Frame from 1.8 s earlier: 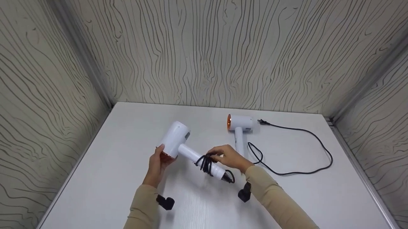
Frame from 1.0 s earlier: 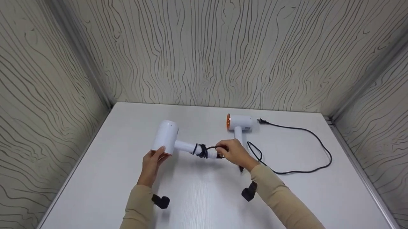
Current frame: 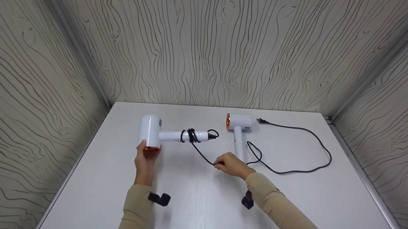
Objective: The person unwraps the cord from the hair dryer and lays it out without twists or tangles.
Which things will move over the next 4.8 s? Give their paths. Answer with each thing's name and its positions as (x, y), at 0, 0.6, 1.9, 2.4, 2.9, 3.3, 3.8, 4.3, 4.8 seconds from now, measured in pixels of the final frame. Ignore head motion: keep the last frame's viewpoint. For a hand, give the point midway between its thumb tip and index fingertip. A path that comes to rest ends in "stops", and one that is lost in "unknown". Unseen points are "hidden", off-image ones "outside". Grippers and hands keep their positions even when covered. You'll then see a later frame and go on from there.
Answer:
white hair dryer with black cord: (167, 136) (166, 137) (178, 138) (180, 140) (179, 144) (179, 145) (177, 145) (173, 142) (169, 139)
left hand: (150, 145) (147, 144) (159, 143) (162, 144) (162, 145) (163, 147) (161, 148) (157, 148) (150, 146)
right hand: (219, 172) (223, 163) (213, 157) (212, 152) (217, 148) (222, 143) (223, 143) (223, 145) (223, 150)

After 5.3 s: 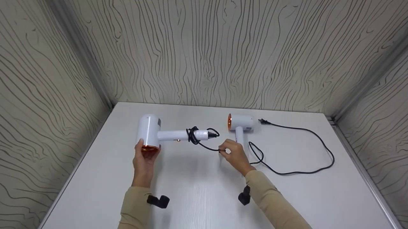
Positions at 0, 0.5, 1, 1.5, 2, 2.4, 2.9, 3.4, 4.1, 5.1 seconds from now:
white hair dryer with black cord: (166, 135) (166, 135) (169, 136) (171, 138) (173, 138) (175, 138) (176, 139) (174, 143) (174, 147) (173, 148)
left hand: (148, 144) (148, 143) (150, 144) (152, 145) (154, 145) (156, 145) (157, 145) (157, 147) (158, 149) (156, 152)
right hand: (224, 156) (221, 159) (218, 162) (216, 166) (211, 166) (207, 162) (204, 157) (210, 153) (215, 146) (223, 146)

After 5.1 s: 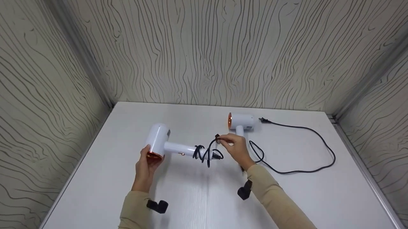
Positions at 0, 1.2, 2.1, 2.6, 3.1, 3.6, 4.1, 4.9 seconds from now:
white hair dryer with black cord: (173, 148) (166, 143) (161, 137) (158, 136) (160, 134) (162, 135) stops
left hand: (156, 152) (148, 150) (142, 147) (139, 145) (140, 143) (143, 144) stops
right hand: (223, 145) (228, 151) (228, 160) (226, 163) (226, 162) (223, 158) (221, 153) (214, 152)

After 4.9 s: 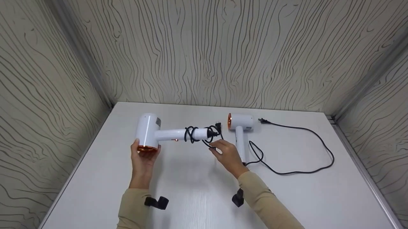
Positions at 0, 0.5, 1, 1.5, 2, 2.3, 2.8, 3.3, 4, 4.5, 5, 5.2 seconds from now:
white hair dryer with black cord: (164, 135) (166, 137) (166, 140) (165, 141) (160, 141) (155, 139) (155, 139) (159, 139) (160, 138) stops
left hand: (145, 143) (147, 144) (147, 146) (146, 147) (141, 148) (137, 149) (136, 148) (139, 148) (141, 147) stops
right hand: (214, 153) (217, 150) (220, 147) (221, 145) (225, 144) (226, 148) (227, 162) (230, 167) (230, 168) (228, 166) stops

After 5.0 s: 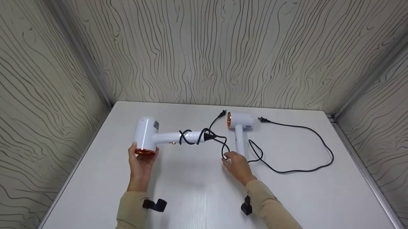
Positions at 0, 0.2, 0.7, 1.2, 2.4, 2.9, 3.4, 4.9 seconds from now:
right hand: (228, 163) (228, 163) (228, 159) (229, 153) (229, 142) (228, 142) (228, 141) (217, 153)

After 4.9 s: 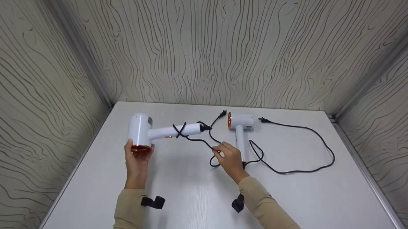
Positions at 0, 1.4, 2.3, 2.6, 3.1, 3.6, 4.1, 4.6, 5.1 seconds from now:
white hair dryer with black cord: (157, 134) (162, 135) (167, 135) (167, 136) (167, 136) (167, 139) (168, 145) (168, 145) (164, 142)
left hand: (138, 143) (142, 144) (148, 143) (148, 143) (148, 144) (148, 145) (151, 148) (150, 150) (147, 149)
right hand: (218, 154) (216, 158) (213, 151) (212, 147) (211, 144) (214, 143) (219, 137) stops

